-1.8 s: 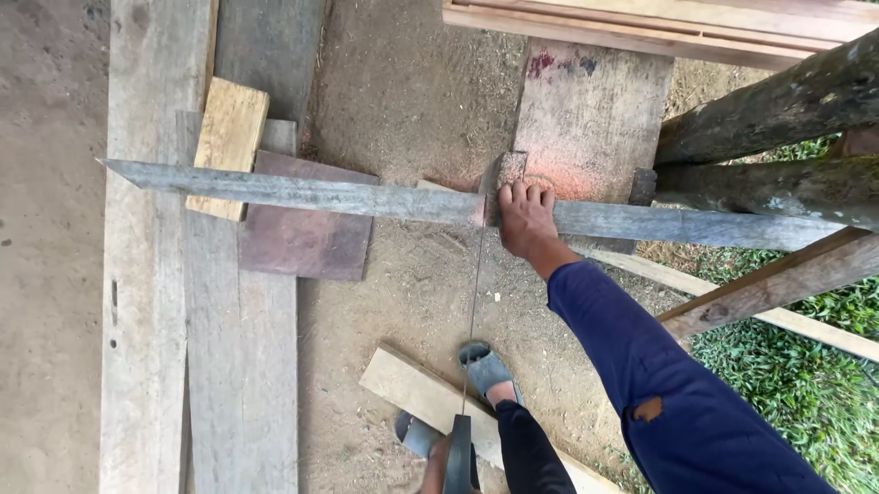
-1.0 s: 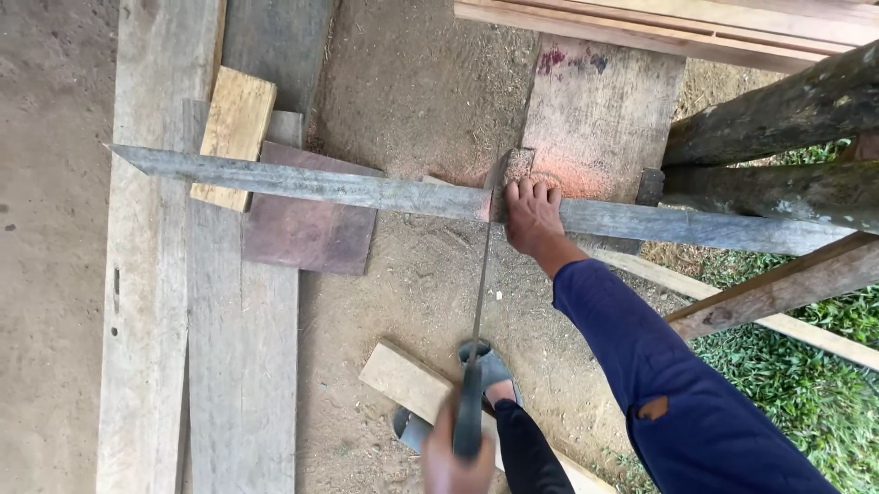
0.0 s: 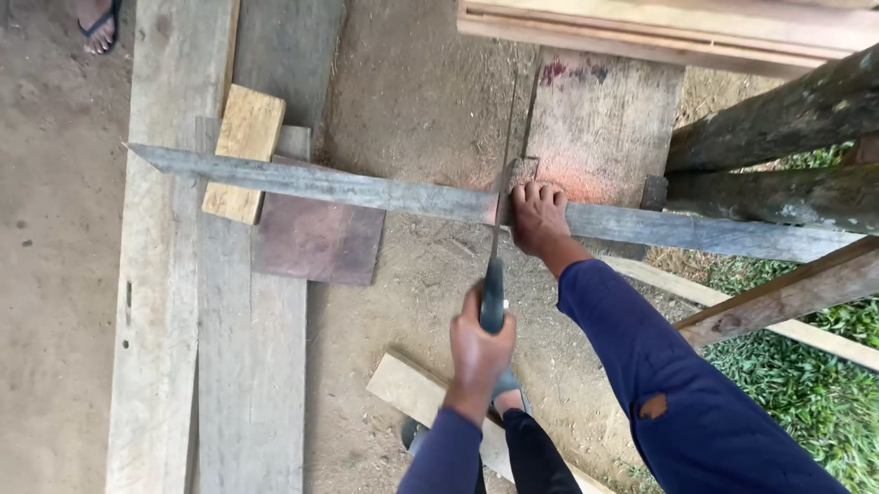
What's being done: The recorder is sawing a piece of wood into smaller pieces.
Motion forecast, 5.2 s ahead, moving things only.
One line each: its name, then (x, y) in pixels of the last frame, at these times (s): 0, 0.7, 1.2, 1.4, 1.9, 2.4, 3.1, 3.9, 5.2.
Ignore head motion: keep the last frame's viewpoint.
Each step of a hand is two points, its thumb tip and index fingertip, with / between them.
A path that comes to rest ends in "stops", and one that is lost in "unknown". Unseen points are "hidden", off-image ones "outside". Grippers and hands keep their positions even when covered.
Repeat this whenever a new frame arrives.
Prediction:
hand saw with dark handle: (499, 226) (498, 221) (504, 202) (498, 243) (499, 208) (487, 258) (496, 241) (490, 318) (486, 321)
left hand: (505, 308)/(487, 274) (505, 306)/(488, 276) (509, 290)/(493, 255) (507, 333)/(487, 299) (506, 286)/(488, 255) (494, 344)/(471, 309) (505, 327)/(486, 296) (485, 409)/(476, 401) (495, 411)/(473, 367)

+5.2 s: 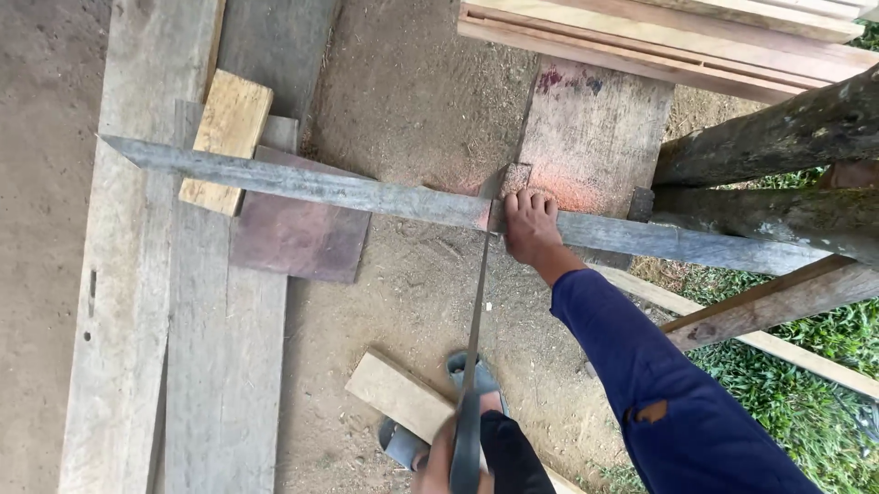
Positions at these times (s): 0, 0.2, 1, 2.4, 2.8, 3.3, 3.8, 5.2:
hand saw with dark handle: (474, 343) (492, 242) (485, 247) (480, 300) (486, 264) (475, 308) (468, 369) (486, 259)
weathered grey wooden beam: (618, 235) (620, 240) (615, 249) (615, 243) (619, 253) (616, 234) (614, 237) (624, 241)
left hand: (483, 434)/(461, 389) (507, 330)/(483, 296) (489, 331)/(472, 297) (482, 404)/(465, 370) (490, 359)/(472, 320) (486, 404)/(464, 364) (487, 432)/(459, 424) (492, 346)/(468, 308)

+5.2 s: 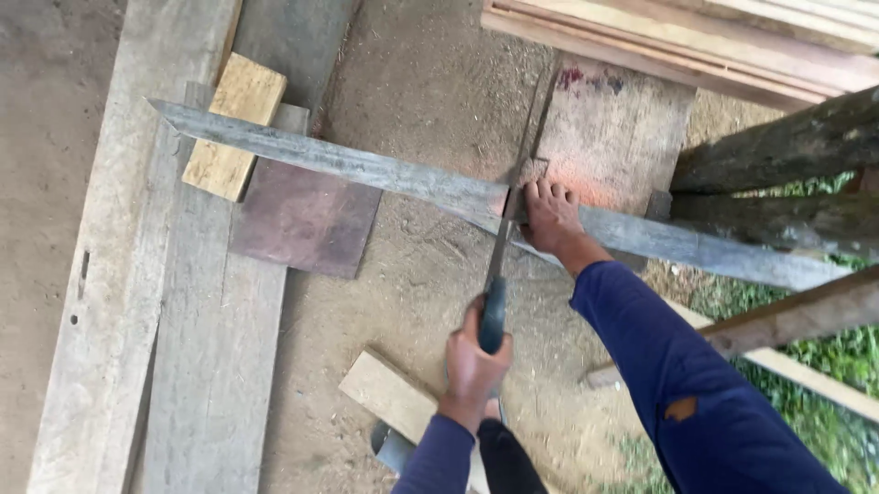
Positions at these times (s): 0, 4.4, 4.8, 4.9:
hand saw with dark handle: (503, 240) hidden (448, 435) (449, 425)
weathered grey wooden beam: (639, 236) (709, 262) stops
brown wooden beam with angled end: (762, 327) (720, 310) (744, 350) (747, 354)
right hand: (519, 225)/(524, 182) (734, 281)/(776, 281) (730, 352)/(759, 335) (738, 363)/(768, 346)

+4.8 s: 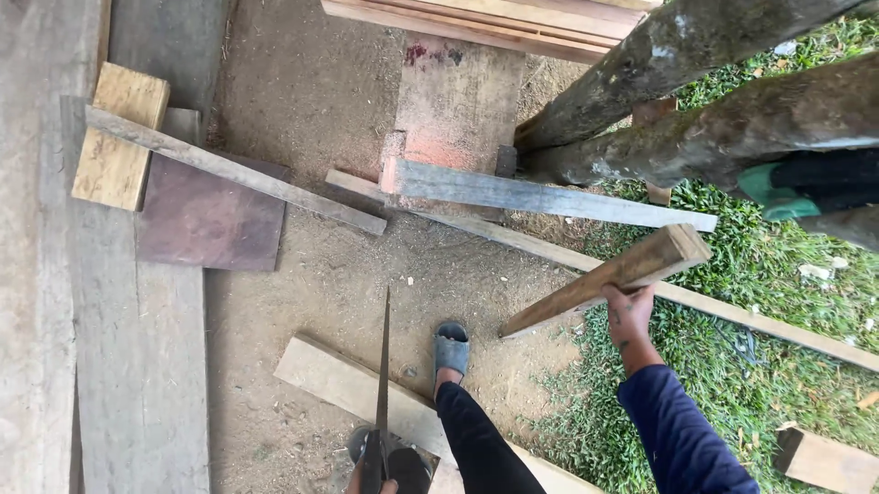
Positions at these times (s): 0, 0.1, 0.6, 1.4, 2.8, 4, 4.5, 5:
hand saw with dark handle: (382, 405) (383, 399) (332, 408) (189, 433) (173, 345) (142, 339) (176, 288) (231, 335)
weathered grey wooden beam: (549, 199) (549, 199) (549, 199) (549, 199) (386, 126) (448, 179) (438, 170) (465, 171)
brown wooden beam with angled end: (611, 279) (614, 282) (580, 283) (495, 319) (423, 310) stops
left hand: (394, 478)/(368, 444) (391, 473)/(367, 442) (356, 462)/(339, 440) (310, 434)/(298, 428) (298, 395)/(270, 384) (269, 386)/(233, 368) (269, 325)/(247, 306) (369, 309)/(365, 286)
right hand: (605, 283)/(629, 265) (610, 291)/(635, 273) (565, 324)/(567, 286) (519, 344)/(533, 317) (432, 183)/(445, 131) (395, 206)/(395, 155) (396, 199)/(395, 147) (410, 196)/(406, 146)

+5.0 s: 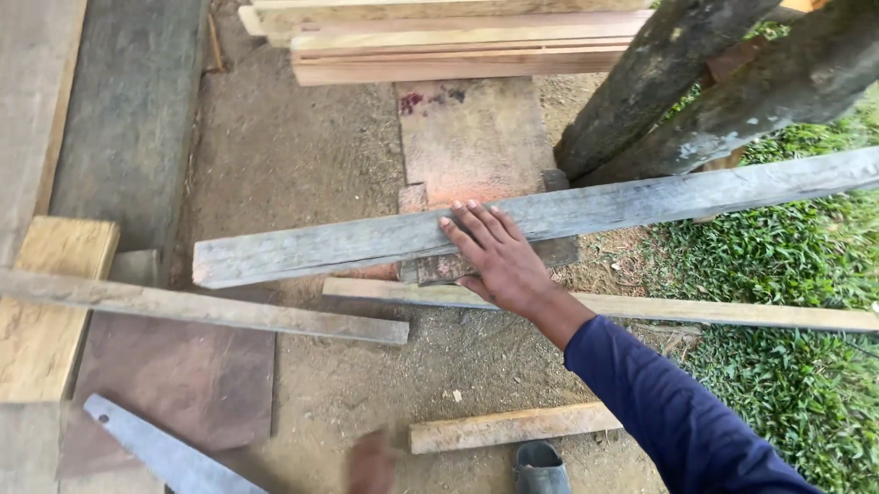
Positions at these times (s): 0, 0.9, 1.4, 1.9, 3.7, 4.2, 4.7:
weathered grey wooden beam: (543, 217) (594, 215) (566, 226) (595, 204) (559, 194) stops
brown wooden beam with angled end: (519, 427) hidden hidden (292, 300) (507, 166) (507, 168) (515, 161)
right hand: (458, 281)/(445, 215) (463, 287)/(455, 227) (474, 276)/(478, 220) (481, 268)/(494, 220) unknown

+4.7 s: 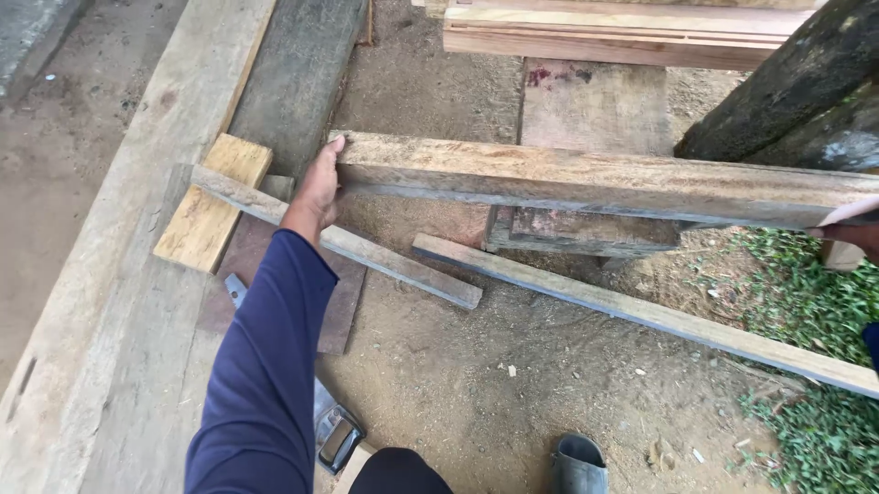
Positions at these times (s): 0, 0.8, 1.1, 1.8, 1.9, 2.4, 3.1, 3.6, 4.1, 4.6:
weathered grey wooden beam: (639, 211) (722, 253) (739, 273) (743, 269) (746, 269) (770, 268) (803, 268) (837, 277) stops
brown wooden beam with angled end: (597, 178) (541, 201) (534, 220) (528, 214) (528, 213) (530, 210) (530, 205) (533, 207) (515, 209) (537, 212)
left hand: (335, 139)/(345, 146) (315, 142)/(321, 141) (305, 159)/(315, 154) (301, 159)/(312, 153) (300, 159)/(310, 154) (303, 158)/(314, 153) (305, 162)/(316, 154) (303, 157)/(315, 152) (306, 160)/(317, 157) (310, 166)/(320, 158)
right hand: (776, 238)/(854, 188) (798, 273)/outside (807, 286)/(878, 244) (793, 280)/(866, 245) (805, 274)/(857, 252) (818, 258)/(852, 253) (819, 255)/(859, 241) (820, 259)/(857, 242) outside (689, 254)/(747, 206)

